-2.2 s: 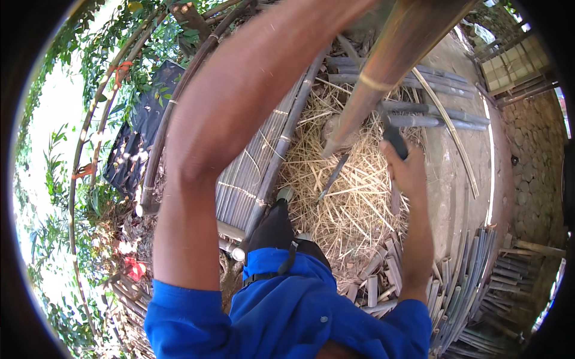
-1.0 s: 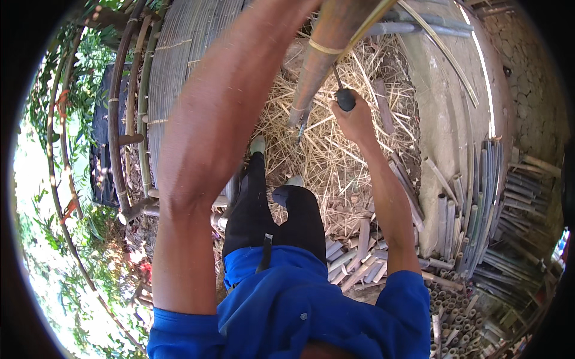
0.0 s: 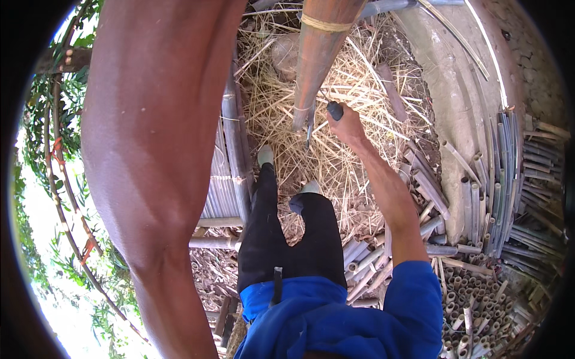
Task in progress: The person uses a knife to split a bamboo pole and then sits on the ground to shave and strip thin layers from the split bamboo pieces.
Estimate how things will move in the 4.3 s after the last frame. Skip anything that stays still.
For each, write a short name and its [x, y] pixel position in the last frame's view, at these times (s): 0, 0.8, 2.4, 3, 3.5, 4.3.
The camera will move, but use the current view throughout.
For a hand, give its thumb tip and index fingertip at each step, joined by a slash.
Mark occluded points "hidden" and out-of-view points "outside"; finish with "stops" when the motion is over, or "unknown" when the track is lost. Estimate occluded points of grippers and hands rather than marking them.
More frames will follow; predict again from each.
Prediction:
black-handled machete: [327, 101] [316, 128] [302, 105] [323, 99] [311, 103] [338, 87]
long split bamboo pole: [323, 31] [298, 39] [234, 20] [315, 36] [292, 39] [214, 61]
narrow pale bamboo strip: hidden [336, 39] outside [343, 23] [316, 32] [374, 35]
left hand: [163, 85]/[175, 46] [141, 52]/[159, 33] [232, 35]/[247, 24] [341, 30]/[335, 22] [328, 14]/[321, 10] [222, 41]/[193, 21]
right hand: [326, 115]/[331, 109] [309, 130]/[313, 123] [298, 115]/[306, 116] [326, 108]/[329, 104] [313, 119]/[316, 115] [347, 116]/[358, 111]

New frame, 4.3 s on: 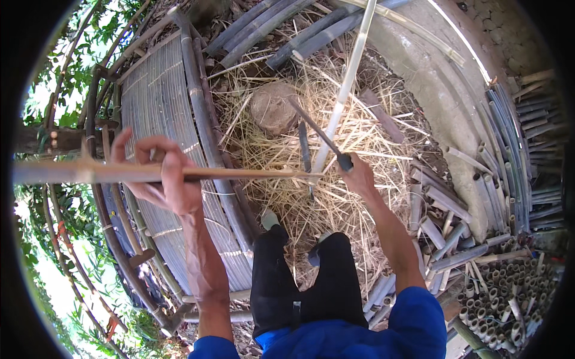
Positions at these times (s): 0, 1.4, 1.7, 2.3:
black-handled machete: [323, 137] [370, 201] [440, 210] [367, 257]
long split bamboo pole: [171, 172] [201, 352] outside outside
narrow pale bamboo strip: [347, 85] hidden [491, 171] [491, 171]
right hand: [340, 167]/[349, 158] [374, 215]/[380, 206] [420, 227]/[427, 223] [358, 269]/[366, 249]

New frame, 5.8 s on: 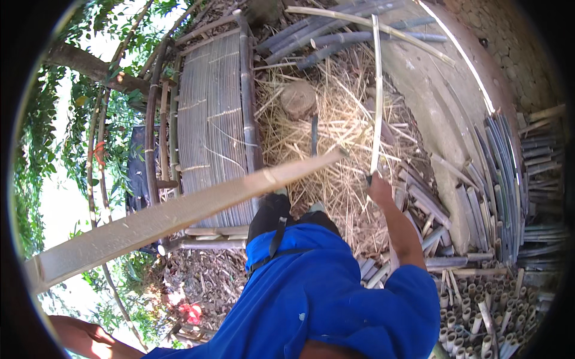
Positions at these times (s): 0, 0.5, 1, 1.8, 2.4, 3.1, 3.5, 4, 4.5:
black-handled machete: [368, 178] [389, 203] [346, 168] [317, 78] [161, 144] [196, 168] [197, 159] [323, 144] [324, 77]
long split bamboo pole: hidden hidden [147, 77] [176, 47] [153, 184] [166, 177] [173, 170] [174, 162] [222, 77]
right hand: [362, 183]/[368, 175] [382, 198]/[386, 193] [356, 190]/[363, 192] [320, 136]/[325, 132] [221, 184]/[214, 151] [227, 202]/[226, 169] [237, 199]/[241, 168] [322, 148]/[327, 139] [322, 137]/[330, 123]

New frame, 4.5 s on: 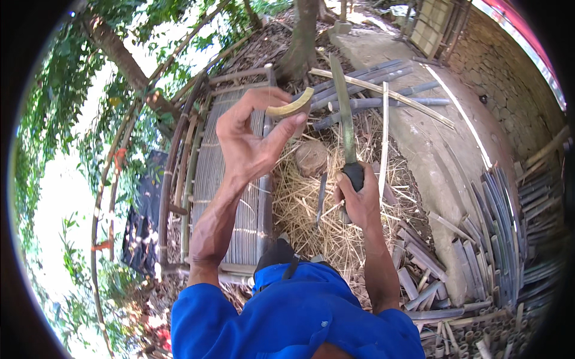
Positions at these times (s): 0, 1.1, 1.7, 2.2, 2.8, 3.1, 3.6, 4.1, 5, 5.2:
black-handled machete: [348, 130] [376, 121] [405, 105] [368, 151] [351, 92] [330, 103] [308, 65] [279, 86] [292, 91] [290, 105]
long split bamboo pole: [293, 111] [357, 108] [387, 101] [385, 122] [334, 69] [313, 60] hidden hidden [272, 98] [271, 104]
narrow brownish bamboo strip: hidden hidden hidden hidden [359, 57] [349, 39] hidden hidden [278, 72] [277, 78]
left hand: [298, 120]/[289, 101] [358, 116]/[361, 95] outside [410, 109]/[407, 109] [383, 41]/[372, 35] [371, 28]/[363, 22] unknown
right hand: [341, 175]/[348, 167] [366, 192]/[390, 156] [398, 171]/[414, 157] [363, 175]/[374, 163] [350, 120]/[362, 107] [330, 122]/[336, 120] [314, 102]/[321, 100] [295, 120]/[302, 113] [298, 112]/[305, 106] [291, 119]/[302, 121]

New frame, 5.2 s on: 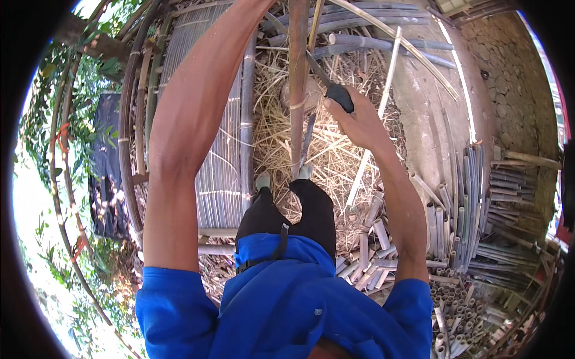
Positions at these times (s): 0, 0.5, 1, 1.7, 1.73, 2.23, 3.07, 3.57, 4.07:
black-handled machete: [321, 74] [300, 135] [293, 121] [302, 143] [303, 142] [303, 138] [297, 162] [305, 162] [303, 173]
long split bamboo pole: [297, 76] [278, 71] [275, 95] [277, 103] [279, 103] [284, 97] [278, 94] [293, 95] [301, 98]
narrow brownish bamboo strip: [314, 31] [295, 55] [285, 87] [292, 101] [293, 102] [297, 98] [294, 97] [311, 98] [317, 104]
left hand: outside outside [283, 56]/[277, 59] [295, 44]/[290, 46] [297, 42]/[292, 45] [302, 40]/[295, 41] [297, 44]/[293, 45] [308, 46]/[303, 50] [295, 47]/[291, 53]
right hand: [325, 105]/[333, 100] [302, 147]/[306, 145] [295, 136]/[299, 130] [306, 153]/[309, 145] [305, 152]/[309, 144] [298, 148]/[304, 143] [297, 168]/[301, 168] [303, 171]/[306, 169] [303, 182]/[306, 183]

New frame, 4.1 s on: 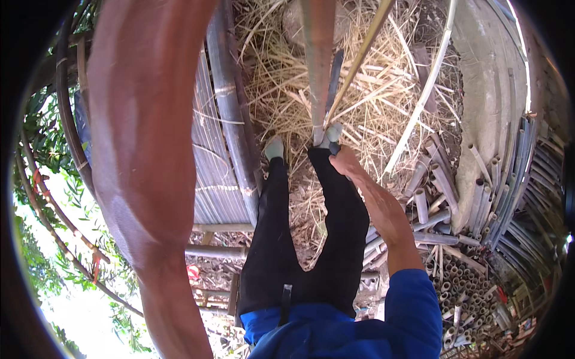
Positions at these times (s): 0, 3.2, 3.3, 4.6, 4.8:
narrow brownish bamboo strip: [364, 49] [482, 305] stops
right hand: [333, 159]/[337, 159] outside unknown

